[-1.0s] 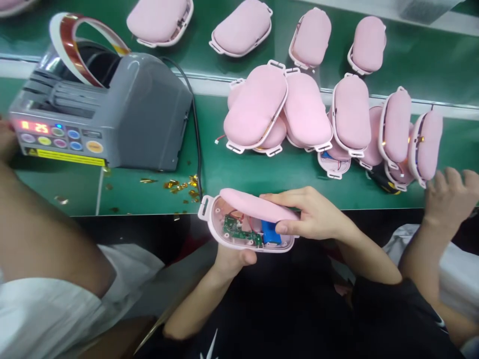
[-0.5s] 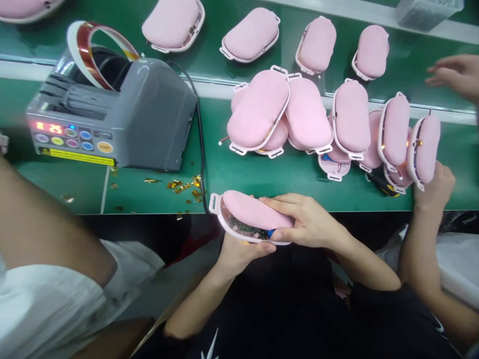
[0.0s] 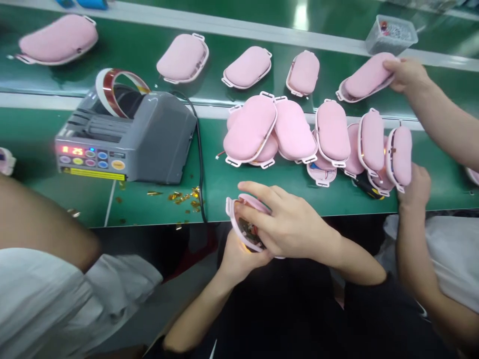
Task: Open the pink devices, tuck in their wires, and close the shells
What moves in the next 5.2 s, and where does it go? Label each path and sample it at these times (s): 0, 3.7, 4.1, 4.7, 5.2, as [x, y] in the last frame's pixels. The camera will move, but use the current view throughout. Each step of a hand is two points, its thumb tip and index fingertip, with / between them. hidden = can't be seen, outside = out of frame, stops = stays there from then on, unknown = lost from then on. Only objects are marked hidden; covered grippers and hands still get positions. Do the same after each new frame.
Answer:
pink oval device with padded cover: [253, 224] [269, 209] [281, 206] [277, 203] [283, 202]
left hand: [278, 247]/[268, 216] [254, 211]/[257, 192] [265, 224]/[260, 210] [270, 208]/[276, 199] [274, 213]/[279, 201]

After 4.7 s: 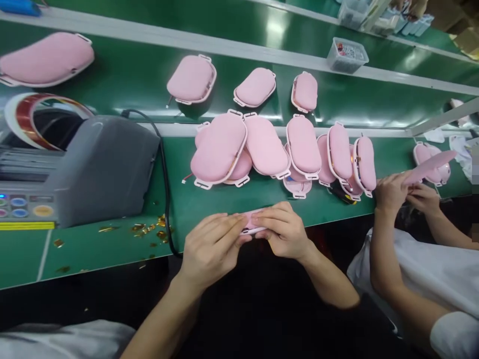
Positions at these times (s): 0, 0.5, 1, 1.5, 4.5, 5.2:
pink oval device with padded cover: [251, 222] [258, 220] [243, 219] [248, 239] [245, 238] [251, 235]
left hand: [245, 228]/[249, 219] [250, 233]/[253, 220] [252, 249]/[209, 214] [250, 255]/[211, 211] [240, 250]/[243, 227] unknown
right hand: [253, 227]/[253, 222] [262, 231]/[267, 217] [264, 241]/[270, 223] [274, 275]/[271, 244] [264, 249]/[265, 233] [271, 242]/[268, 222]

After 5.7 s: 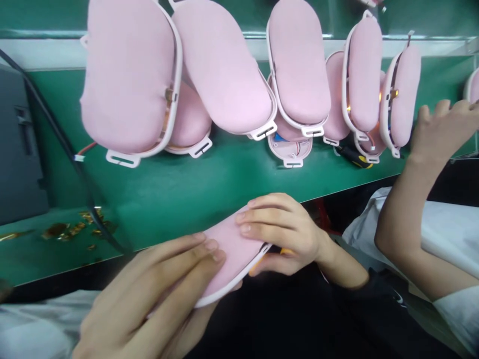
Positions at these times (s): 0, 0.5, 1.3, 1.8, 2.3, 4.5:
pink oval device with padded cover: [225, 254] [219, 246] [221, 235] [212, 228] [216, 240] [154, 327]
left hand: [222, 281]/[221, 273] [200, 270]/[197, 274] [224, 248]/[230, 233] [226, 237]/[245, 231] [202, 258]/[202, 249] unknown
right hand: [247, 267]/[243, 230] [232, 260]/[229, 247] [242, 254]/[245, 228] [250, 235]/[253, 227] [238, 253]/[237, 237] unknown

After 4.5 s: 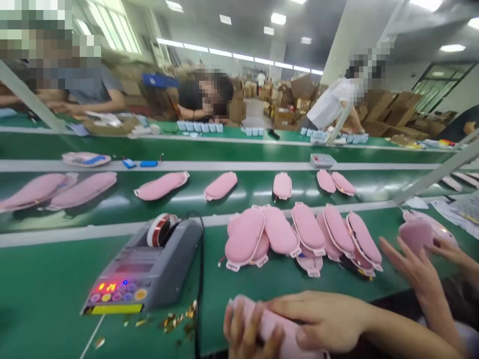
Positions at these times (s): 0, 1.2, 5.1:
pink oval device with padded cover: [275, 331] [260, 346] [264, 354]
right hand: [295, 340]/[263, 292] [264, 290]/[269, 278] [269, 314]/[264, 320]

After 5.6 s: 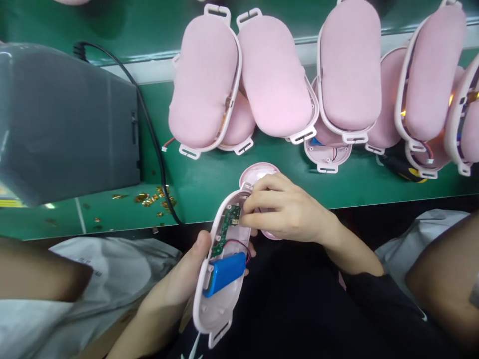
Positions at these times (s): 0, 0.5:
pink oval device with padded cover: [223, 261] [233, 260]
right hand: [245, 222]/[240, 220] [238, 207]/[235, 207]

